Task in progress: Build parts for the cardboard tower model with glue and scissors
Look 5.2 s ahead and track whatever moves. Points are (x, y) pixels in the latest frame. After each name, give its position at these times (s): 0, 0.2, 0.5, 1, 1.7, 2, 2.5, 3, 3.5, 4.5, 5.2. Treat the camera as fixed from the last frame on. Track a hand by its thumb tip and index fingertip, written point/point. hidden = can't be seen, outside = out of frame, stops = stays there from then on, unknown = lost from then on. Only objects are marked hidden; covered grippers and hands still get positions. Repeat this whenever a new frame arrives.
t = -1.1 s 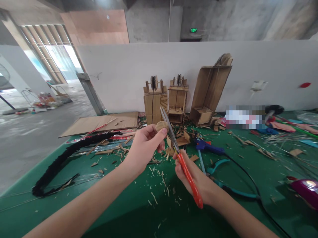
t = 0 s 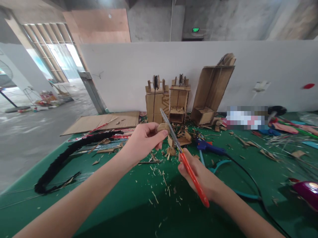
right hand: (175, 165)/(181, 166) (175, 162)/(184, 166) (176, 163)/(179, 164) (175, 164)/(178, 164) (172, 166)/(181, 168) (173, 165)/(180, 168) (174, 164)/(181, 167) (175, 167)/(176, 160) (174, 165)/(176, 161) (175, 163)/(180, 167) (174, 168)/(176, 165)

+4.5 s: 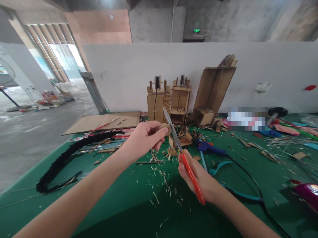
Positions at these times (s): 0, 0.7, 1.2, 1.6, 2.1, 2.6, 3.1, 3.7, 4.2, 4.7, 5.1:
red-handled scissors: (183, 155) (181, 158) (179, 156) (183, 152) (186, 148) (183, 154) stops
small cardboard disc: (165, 129) (161, 130) (159, 128) (155, 119) (157, 118) (161, 123) (163, 125) (165, 128) stops
left hand: (168, 129)/(162, 140) (165, 133)/(164, 139) (163, 130)/(154, 139) (158, 118)/(160, 117) (158, 118)/(155, 120) (163, 125)/(162, 125) (164, 124)/(165, 128) (166, 128)/(167, 130) (166, 125)/(167, 128) (169, 127)/(170, 132) (166, 127)/(167, 133)
right hand: (176, 163)/(181, 167) (176, 168)/(177, 165) (173, 165)/(182, 169) (175, 162)/(182, 165) (180, 157)/(180, 163) (177, 161)/(181, 166) (175, 163)/(180, 166) (176, 164)/(181, 166) (174, 163)/(184, 170) (176, 162)/(180, 166) (177, 163)/(181, 167)

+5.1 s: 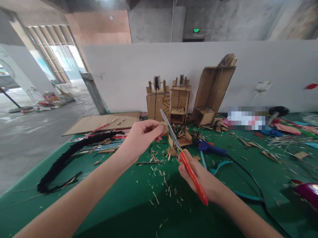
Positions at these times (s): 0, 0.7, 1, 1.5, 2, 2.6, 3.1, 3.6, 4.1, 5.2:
small cardboard disc: (163, 128) (163, 128) (164, 128) (164, 128) (162, 130) (162, 130) (160, 131) (156, 123) (162, 124) (163, 124)
left hand: (165, 127)/(166, 133) (165, 127)/(166, 132) (166, 127)/(167, 132) (165, 128)/(166, 134) (163, 131)/(164, 137) (164, 130)/(162, 138) (161, 131)/(162, 137) (159, 122)/(159, 124) (165, 124)/(160, 126) (165, 126)/(159, 131)

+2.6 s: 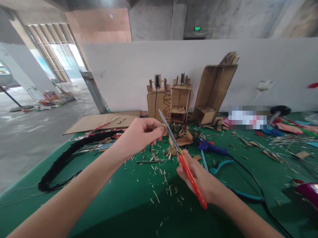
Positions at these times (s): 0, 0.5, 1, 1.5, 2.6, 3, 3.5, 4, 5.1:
small cardboard disc: (163, 129) (161, 129) (157, 122) (163, 122) (164, 123) stops
left hand: (165, 129)/(163, 137) (162, 130)/(163, 136) (160, 121)/(160, 123) (166, 123)/(161, 125) (166, 125)/(160, 130) (167, 126)/(161, 134) (167, 125)/(163, 132) (169, 127)/(163, 135) (169, 125)/(166, 134)
right hand: (175, 166)/(179, 167) (175, 166)/(182, 170) (176, 163)/(185, 163) (177, 162)/(182, 165) (176, 162)/(183, 166) (176, 162)/(180, 167) (173, 164)/(182, 168) (176, 164)/(181, 167) (176, 164)/(180, 164)

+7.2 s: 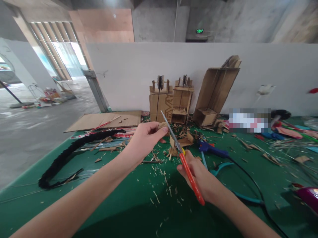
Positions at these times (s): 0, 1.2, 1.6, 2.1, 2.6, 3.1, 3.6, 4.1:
red-handled scissors: (182, 157) (184, 157) (182, 157) (185, 151) (192, 145) (185, 154) (183, 155) (183, 156)
left hand: (169, 128)/(167, 136) (169, 135)/(169, 141) (168, 137)/(168, 142) (168, 129)/(168, 126) (160, 123)/(161, 121) (164, 125)/(161, 122) (165, 124)/(163, 126) (167, 126)/(166, 128)
right hand: (176, 164)/(185, 172) (178, 166)/(186, 169) (177, 167)/(185, 166) (178, 159)/(186, 161) (186, 150)/(185, 157) (180, 162)/(180, 164) (177, 164)/(185, 168) (177, 163)/(184, 167)

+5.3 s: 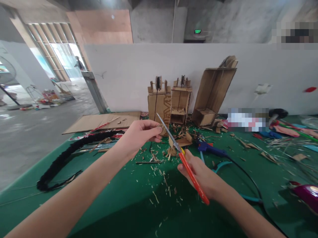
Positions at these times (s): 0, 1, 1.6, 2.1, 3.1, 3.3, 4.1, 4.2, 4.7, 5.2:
left hand: (164, 128)/(164, 131) (165, 129)/(165, 134) (161, 125)/(160, 121) (163, 124)/(159, 122) (165, 125)/(159, 126) (166, 126)/(159, 128) (166, 126)/(159, 128) (166, 126)/(159, 127) (165, 125)/(161, 126) (166, 126)/(162, 127)
right hand: (176, 163)/(185, 169) (176, 165)/(183, 168) (176, 160)/(182, 164) (176, 161)/(182, 164) (176, 163)/(182, 164) (176, 162)/(182, 165) (174, 161)/(182, 166) (174, 162)/(183, 166) (174, 163)/(183, 164) (176, 162)/(185, 164)

